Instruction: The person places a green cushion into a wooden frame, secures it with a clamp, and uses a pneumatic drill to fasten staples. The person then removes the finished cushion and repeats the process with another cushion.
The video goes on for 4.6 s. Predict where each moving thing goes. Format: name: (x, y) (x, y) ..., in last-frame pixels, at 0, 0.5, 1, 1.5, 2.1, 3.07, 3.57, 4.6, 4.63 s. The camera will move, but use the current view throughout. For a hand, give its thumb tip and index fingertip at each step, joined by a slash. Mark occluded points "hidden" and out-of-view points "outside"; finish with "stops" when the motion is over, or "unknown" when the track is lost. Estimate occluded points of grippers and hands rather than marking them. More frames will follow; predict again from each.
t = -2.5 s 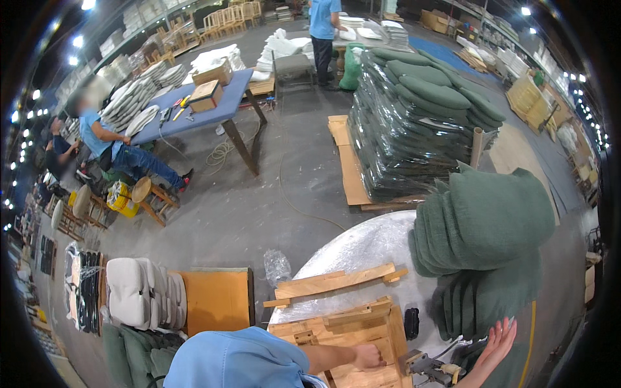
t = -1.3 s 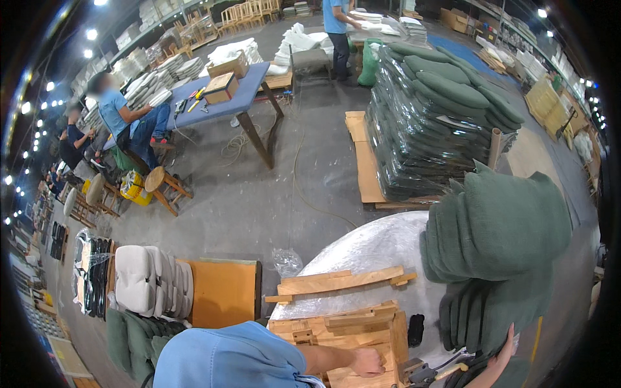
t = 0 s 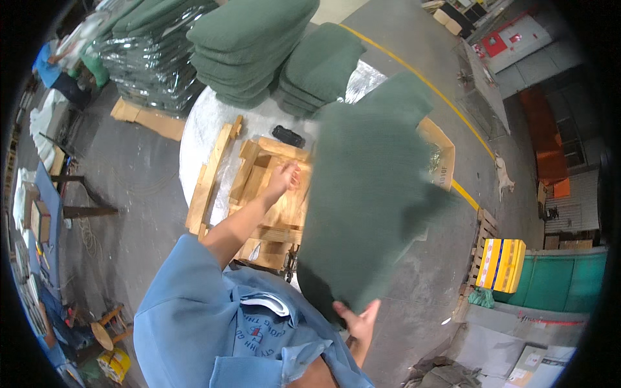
green cushion: (367, 204) (293, 267) (289, 261) (299, 253) (288, 198) (319, 194) (316, 194) (311, 198) (308, 198)
left hand: (294, 160)/(296, 166) (324, 102)/(321, 108) (332, 79)/(342, 98) (248, 188)/(236, 162) (245, 210)/(231, 197) (354, 181)/(342, 162) (353, 186)/(343, 170) (282, 203)/(255, 207) (271, 204)/(246, 210)
right hand: (333, 306)/(350, 281) (314, 328)/(322, 313) (306, 316)/(315, 300) (341, 292)/(350, 281) (340, 233)/(341, 229) (370, 199)/(362, 205) (372, 205)/(363, 208) (365, 203)/(364, 209) (366, 202)/(364, 208)

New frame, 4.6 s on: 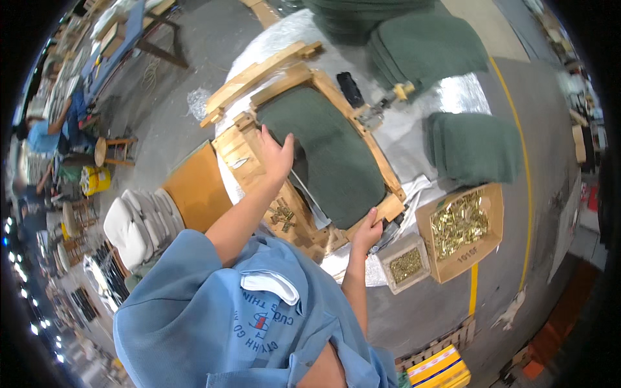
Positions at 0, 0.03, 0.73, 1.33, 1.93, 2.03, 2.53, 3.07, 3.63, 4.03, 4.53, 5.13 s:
green cushion: (325, 155) (324, 154) (324, 148) (319, 146) stops
hinged wooden flap with green straps: (380, 213) (381, 214) (385, 212) (387, 217) (378, 210) (378, 210) (363, 205) stops
left hand: (297, 139)/(274, 125) (287, 132)/(266, 123) (281, 117)/(270, 121) (273, 121)/(276, 116) (365, 193)/(374, 172) (366, 192)/(376, 171) (348, 176)/(357, 160) (298, 106)/(292, 103) (333, 92)/(334, 85) (333, 89)/(333, 82) (333, 104)/(340, 93) (276, 170)/(290, 164)
right hand: (374, 208)/(371, 214) (375, 208)/(372, 213) (380, 206)/(378, 209) (381, 211)/(377, 218) (373, 208)/(367, 209) (373, 204)/(368, 208) (378, 189)/(377, 189) (372, 156)/(387, 151) (370, 159)/(384, 149) (373, 158)/(385, 150) (336, 210)/(351, 212) (242, 206)/(247, 213)

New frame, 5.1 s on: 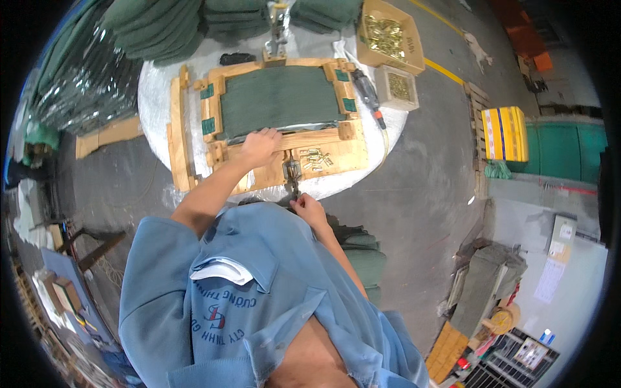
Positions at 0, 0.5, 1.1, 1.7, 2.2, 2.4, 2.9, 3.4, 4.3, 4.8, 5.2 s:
small toggle clamp with red handle: (293, 176) (293, 173) (293, 173) (287, 154) (283, 153) (284, 153) (292, 168) stops
left hand: (275, 154)/(276, 139) (284, 148)/(286, 130) (277, 149)/(277, 108) (269, 140)/(272, 107) (273, 139)/(273, 109) (275, 140)/(274, 110) (256, 109)/(253, 86) (253, 115)/(251, 93) (247, 77)/(243, 68) stops
right hand: (291, 206)/(299, 206) (290, 209)/(300, 206) (293, 202)/(302, 197) (280, 145)/(284, 144) (277, 140)/(283, 144) (279, 136)/(284, 139) (356, 88)/(362, 92) (350, 89)/(354, 97) (316, 63)/(318, 66) (318, 63)/(320, 67) (317, 51)/(315, 58)

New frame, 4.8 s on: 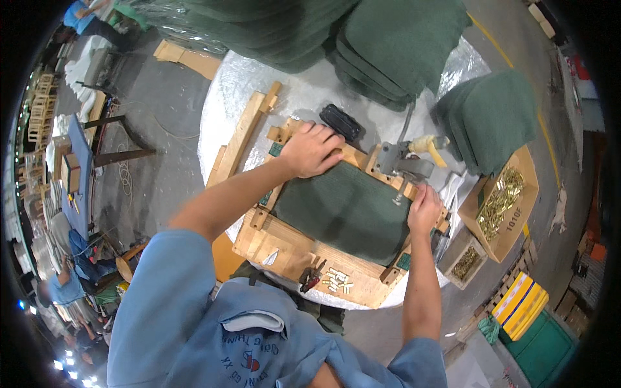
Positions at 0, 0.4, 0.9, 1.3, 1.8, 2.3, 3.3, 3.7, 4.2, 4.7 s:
curved wooden bar: (236, 145) (236, 145) (236, 145) (236, 145) (239, 131) (294, 171) (356, 177) (352, 176) (333, 196) (355, 175)
large toggle clamp with yellow handle: (408, 162) (408, 162) (398, 161) (403, 160) (402, 159) (394, 156) (389, 166) (388, 167) (401, 159) (389, 165)
left hand: (341, 156)/(340, 141) (342, 152)/(344, 138) (344, 151)/(345, 137) (293, 154)/(280, 129) (211, 164)/(204, 144) (265, 169)/(270, 148) (378, 189)/(380, 185) (381, 189)/(382, 187) (309, 180)/(296, 155) (306, 159)/(282, 140)
right hand: (423, 187)/(421, 189) (432, 179)/(424, 180) (430, 104)/(437, 125) (439, 105)/(444, 119) (437, 103)/(444, 116) (442, 95)/(449, 111) (446, 98)/(457, 114) (446, 97)/(456, 114) (451, 102)/(459, 113) (444, 100)/(452, 113)

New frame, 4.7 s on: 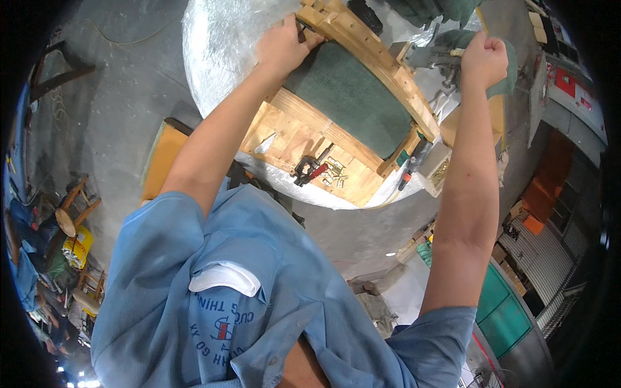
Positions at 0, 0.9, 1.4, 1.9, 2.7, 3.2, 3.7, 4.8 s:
large toggle clamp with yellow handle: (437, 58) (447, 58) (436, 62) (435, 61) (430, 58) (429, 61) (431, 71) (431, 71)
left hand: (323, 38)/(294, 17) (316, 38)/(298, 13) (317, 41)/(293, 15) (318, 42)/(296, 19) (318, 42)/(298, 20) (316, 42)/(296, 19) (310, 32)/(296, 19) (282, 21)/(272, 17)
right hand: (478, 35)/(479, 45) (461, 14)/(468, 25) (452, 20)/(449, 27) (452, 26)/(446, 25) (444, 26)/(437, 30) (434, 26)/(430, 30) (431, 150)/(423, 149) (416, 145)/(406, 150)

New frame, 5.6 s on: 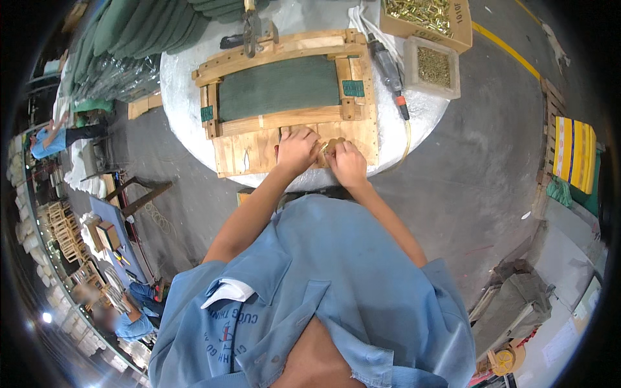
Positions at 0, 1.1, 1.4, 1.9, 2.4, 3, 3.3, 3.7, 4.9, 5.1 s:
pneumatic screwdriver: (388, 73) (388, 73) (388, 73) (388, 73) (388, 73) (388, 73) (388, 67) (388, 64) (434, 109) (429, 106)
small brass bracket: (318, 146) (226, 99) (214, 93) (215, 94) (211, 94) (208, 93) (206, 94) hidden hidden hidden
small brass bracket: (330, 147) (340, 82) (340, 77) (347, 72) (344, 68) (344, 67) hidden hidden hidden hidden
left hand: (318, 146)/(318, 140) (227, 97)/(229, 98) (219, 94)/(221, 94) (224, 90)/(212, 98) (219, 87)/(214, 98) (214, 91)/(211, 100) (208, 91)/(208, 98) (124, 118)/(188, 72) outside/(425, 354) (357, 118)/(373, 107)
right hand: (329, 156)/(337, 152) (338, 84)/(341, 81) (338, 78)/(343, 77) (340, 76)/(352, 70) (343, 73)/(347, 66) (343, 71)/(346, 68) (384, 68)/(399, 58) (386, 76)/(402, 61) (439, 96)/(426, 98) (431, 90)/(423, 93)

